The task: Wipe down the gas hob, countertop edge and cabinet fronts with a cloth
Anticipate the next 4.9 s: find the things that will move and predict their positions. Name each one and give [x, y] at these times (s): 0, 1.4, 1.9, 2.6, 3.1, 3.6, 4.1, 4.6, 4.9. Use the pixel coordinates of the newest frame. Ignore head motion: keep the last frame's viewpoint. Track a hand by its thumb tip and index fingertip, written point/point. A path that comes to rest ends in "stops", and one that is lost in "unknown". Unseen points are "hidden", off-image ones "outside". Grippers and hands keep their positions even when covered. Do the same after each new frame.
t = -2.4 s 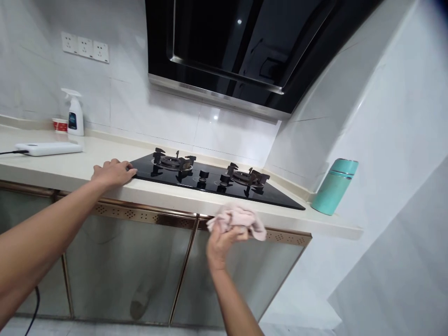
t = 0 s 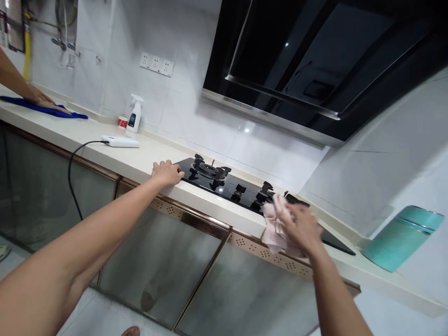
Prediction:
pale pink cloth: [279, 227] [325, 237] [286, 218] [277, 218] [217, 190] [202, 185] [187, 181] [196, 175] [170, 163]
left hand: [184, 172]/[179, 171] [183, 172]/[177, 170] [183, 173]/[179, 170] [184, 173]/[179, 171] [183, 173]/[180, 172] [182, 168]/[180, 171] [187, 168]/[180, 156] [204, 174]/[200, 168] [177, 160]/[172, 157]
right hand: [283, 210]/[286, 205] [329, 223]/[340, 230] [280, 209]/[279, 207] [269, 208]/[271, 209] [216, 185]/[214, 183] [195, 174]/[197, 172] [235, 185]/[231, 185] [260, 214]/[256, 211] [261, 213]/[256, 211]

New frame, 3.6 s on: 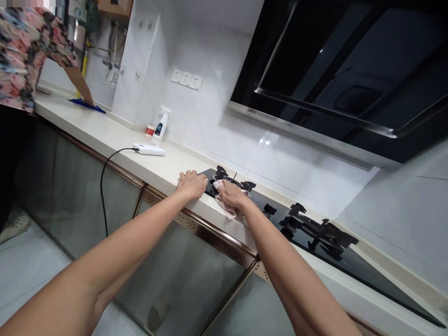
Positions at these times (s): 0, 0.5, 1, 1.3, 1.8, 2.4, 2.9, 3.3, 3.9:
pale pink cloth: [226, 199] [212, 194] [219, 187] [194, 173] [188, 177] [236, 205] [252, 230] [161, 180] [165, 181]
left hand: [208, 180]/[204, 182] [214, 181]/[206, 167] [229, 187]/[224, 181] [201, 170]/[196, 166] [199, 175]/[188, 167] [258, 209]/[247, 200] [275, 243]/[262, 223] [178, 173]/[172, 168] [177, 175]/[169, 172]
right hand: [219, 187]/[221, 184] [268, 205]/[261, 204] [296, 243]/[288, 238] [298, 242]/[289, 238] [294, 241]/[287, 236] [293, 239]/[285, 235] [297, 241]/[287, 239] [294, 244]/[286, 238] [296, 242]/[290, 240]

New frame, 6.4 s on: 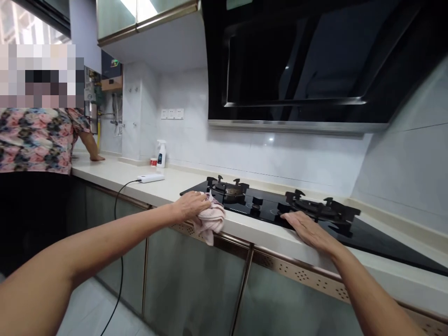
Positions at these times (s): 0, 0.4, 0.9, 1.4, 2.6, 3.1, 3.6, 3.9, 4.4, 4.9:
pale pink cloth: [209, 217] [304, 248] [276, 240] [327, 247] [246, 227] [305, 263] [278, 238] [265, 227] outside outside
left hand: [202, 226]/[208, 208] [292, 255]/[293, 227] [235, 215]/[238, 207] [239, 219]/[239, 212] [234, 214]/[232, 215] [232, 219]/[233, 215] [233, 219]/[234, 217] [233, 218]/[234, 216] [243, 309]/[246, 308] [237, 334]/[245, 334]
right hand: [287, 216]/[281, 222] [305, 207]/[292, 210] [261, 243]/[257, 215] [320, 255]/[322, 235] [235, 217]/[239, 212] [301, 233]/[297, 234] unknown

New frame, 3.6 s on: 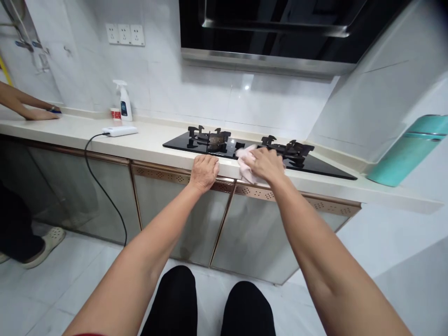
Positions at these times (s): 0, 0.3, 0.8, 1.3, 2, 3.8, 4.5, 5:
pale pink cloth: [255, 173] [245, 166] [230, 243] [222, 253] [218, 252] [347, 215] [309, 206] [318, 215]
left hand: [218, 164]/[219, 162] [218, 163]/[218, 162] [228, 224]/[229, 224] [224, 239]/[227, 239] unknown

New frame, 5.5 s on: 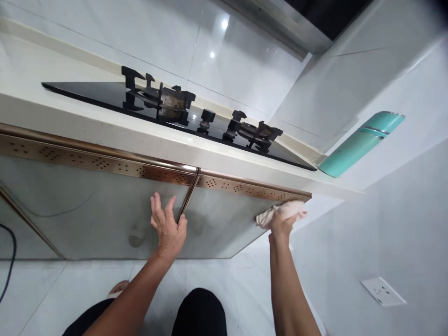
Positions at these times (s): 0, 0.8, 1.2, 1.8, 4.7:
pale pink cloth: [280, 214] [237, 237] [259, 198] [194, 252] outside
left hand: [180, 216]/[174, 199] [177, 216]/[174, 200] [162, 213]/[156, 198] [160, 212]/[154, 198] [8, 166]/outside
right hand: [276, 206]/[294, 205] [235, 241]/[245, 232] [247, 207]/[269, 195] [192, 259]/[182, 255] unknown

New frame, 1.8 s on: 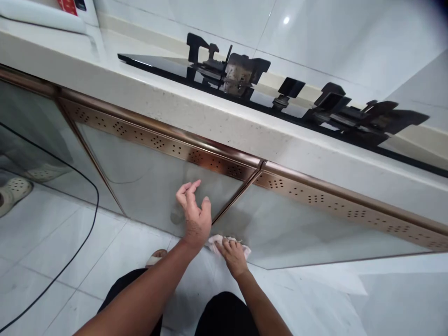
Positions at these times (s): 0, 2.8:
pale pink cloth: [229, 246] [67, 124]
left hand: [204, 200]/[201, 184] [93, 134]/[61, 108]

